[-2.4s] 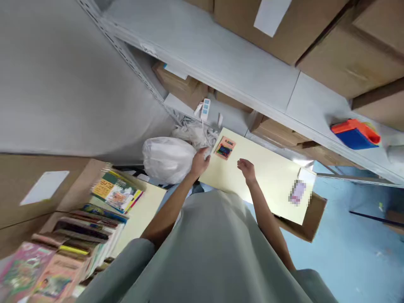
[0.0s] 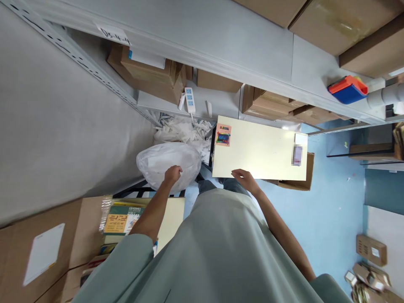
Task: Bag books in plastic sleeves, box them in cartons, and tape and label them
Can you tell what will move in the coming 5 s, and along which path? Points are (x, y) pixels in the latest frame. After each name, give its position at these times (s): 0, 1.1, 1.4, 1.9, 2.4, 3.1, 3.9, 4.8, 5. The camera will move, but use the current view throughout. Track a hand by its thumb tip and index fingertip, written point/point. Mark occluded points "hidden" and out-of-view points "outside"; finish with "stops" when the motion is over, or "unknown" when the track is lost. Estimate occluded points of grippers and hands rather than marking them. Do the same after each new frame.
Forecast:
small pink book: (223, 136) (223, 136) (223, 136) (223, 136) (223, 136) (223, 136) (223, 136) (226, 133) (245, 136)
translucent plastic sleeve: hidden (197, 145) (218, 153) (253, 161) (270, 157) (264, 156) stops
left hand: (178, 173)/(182, 171) (193, 162)/(201, 162) (225, 172)/(231, 173) (233, 148)/(223, 142) (251, 152)/(248, 151) (247, 155)/(247, 153) (259, 160)/(251, 144) (221, 137)/(219, 139) (243, 141)/(238, 142)
right hand: (231, 174)/(230, 174) (223, 142)/(210, 153) (238, 146)/(235, 149) (282, 158)/(274, 160) (289, 156)/(282, 161) (278, 156)/(277, 156) (272, 158)/(275, 149) (262, 160)/(265, 150) (271, 155)/(264, 152)

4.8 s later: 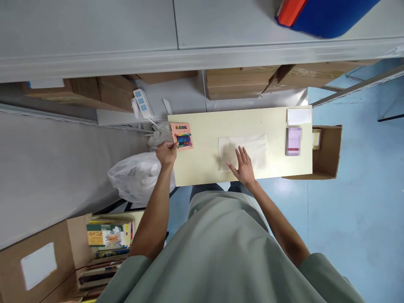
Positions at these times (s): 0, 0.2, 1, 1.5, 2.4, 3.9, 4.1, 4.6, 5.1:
small pink book: (182, 136) (202, 136) (250, 152) (247, 153) (247, 153) (232, 156) (232, 156) (233, 155) (227, 152)
translucent plastic sleeve: (243, 152) (243, 152) (243, 152) (241, 152) (237, 152) (232, 155) (232, 155) (234, 154) (227, 150)
left hand: (177, 142)/(175, 145) (199, 143)/(196, 145) (242, 160)/(241, 161) (240, 160)/(239, 160) (246, 163)/(246, 160) (229, 166)/(233, 174) (229, 166)/(229, 171) (228, 160)/(226, 154) (218, 157)/(220, 155)
right hand: (228, 163)/(235, 147) (236, 157)/(235, 150) (257, 163)/(257, 165) (260, 155)/(263, 154) (250, 146)/(247, 146) (233, 142)/(236, 145) (234, 142)/(233, 143) (240, 160)/(241, 153) (233, 161)/(234, 152)

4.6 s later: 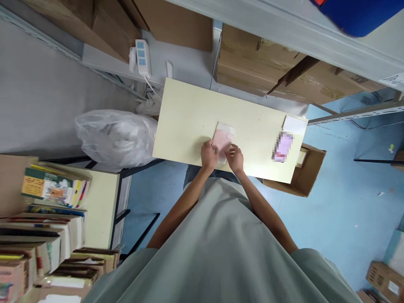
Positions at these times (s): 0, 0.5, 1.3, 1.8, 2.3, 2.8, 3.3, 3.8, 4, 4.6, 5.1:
small pink book: (222, 144) (216, 139) (183, 112) stops
translucent plastic sleeve: (222, 142) (217, 137) (184, 110) stops
small brown carton with white labels: (63, 296) (63, 296) (63, 296) (63, 296) (63, 296) (63, 296) (63, 296) (63, 296) (61, 301) outside outside
left hand: (215, 147)/(214, 141) (206, 141)/(208, 141) (170, 118)/(174, 114) (128, 169)/(138, 163) (99, 275)/(93, 260) (102, 292)/(71, 293) (97, 295)/(86, 283) (98, 287)/(79, 283) (84, 297)/(76, 287) outside unknown
right hand: (226, 151)/(230, 145) (220, 150)/(223, 142) (191, 124)/(194, 116) (166, 154)/(169, 150) (125, 225)/(131, 217) (110, 269)/(120, 257) outside/(105, 295) outside outside outside outside

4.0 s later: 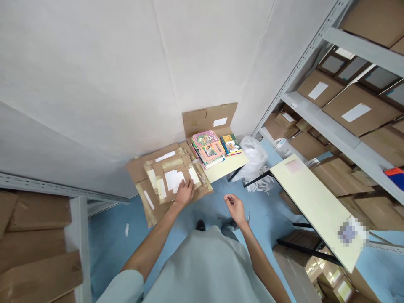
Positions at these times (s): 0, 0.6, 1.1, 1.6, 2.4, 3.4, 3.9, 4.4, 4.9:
small brown carton with white labels: (174, 179) (153, 152) (226, 148) (314, 172) (321, 178) (332, 187) (330, 190) (328, 189) (326, 190)
left hand: (192, 188)/(192, 180) (146, 151)/(148, 155) (219, 130)/(209, 136) (304, 150)/(294, 154) (314, 167)/(308, 166) (331, 177)/(323, 178) (318, 182)/(317, 182) (316, 181)/(315, 177) (315, 181)/(315, 178)
right hand: (225, 197)/(223, 199) (227, 187)/(224, 188) (265, 168)/(261, 164) (335, 188)/(328, 189) (333, 194)/(330, 198) (339, 200)/(343, 201) (341, 199)/(338, 199) (340, 195)/(334, 198) (335, 200)/(334, 201)

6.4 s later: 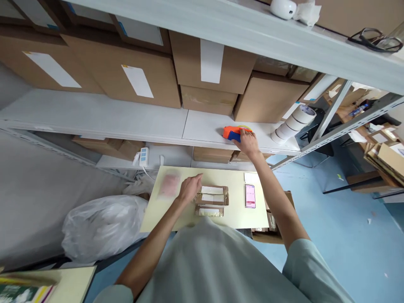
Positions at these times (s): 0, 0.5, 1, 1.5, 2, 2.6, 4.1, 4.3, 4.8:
orange and blue tape dispenser: (237, 134) (227, 161) (220, 183) (219, 190) (216, 204) (227, 203) (214, 193) (223, 194) (233, 197)
left hand: (199, 180)/(204, 177) (198, 175)/(198, 163) (197, 193)/(198, 186) (196, 200)/(197, 195) (198, 201)/(200, 201) (190, 199)/(192, 202) (206, 201)/(206, 188) (204, 201)/(206, 189) (203, 200)/(201, 189)
right hand: (233, 138)/(240, 131) (223, 171)/(230, 162) (217, 193)/(221, 187) (215, 201)/(219, 194) (213, 213)/(220, 200) (221, 206)/(236, 205) (207, 196)/(222, 196) (215, 196)/(230, 195) (227, 200)/(237, 200)

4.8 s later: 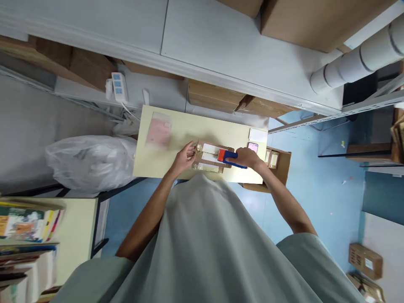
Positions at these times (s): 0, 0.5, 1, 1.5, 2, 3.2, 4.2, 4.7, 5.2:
small brown carton with white labels: (212, 157) (215, 157) (212, 157) (211, 158) (208, 160) (208, 160) (214, 138) (209, 149) (213, 145)
orange and blue tape dispenser: (232, 157) (232, 160) (253, 169) (241, 164) (244, 152) (248, 54) stops
left hand: (197, 156)/(195, 142) (201, 145)/(200, 145) (193, 147)/(192, 147) (193, 148)/(192, 149) (191, 143)/(189, 139) (185, 141)/(183, 137) (190, 152)/(193, 149) (188, 152)/(190, 147) (195, 149)/(190, 138)
right hand: (225, 160)/(236, 160) (229, 162)/(235, 161) (250, 170)/(259, 173) (231, 168)/(234, 166) (244, 156)/(249, 156) (236, 125)/(242, 116) (234, 157)/(231, 153) (231, 158)/(228, 154) (230, 156)/(233, 148)

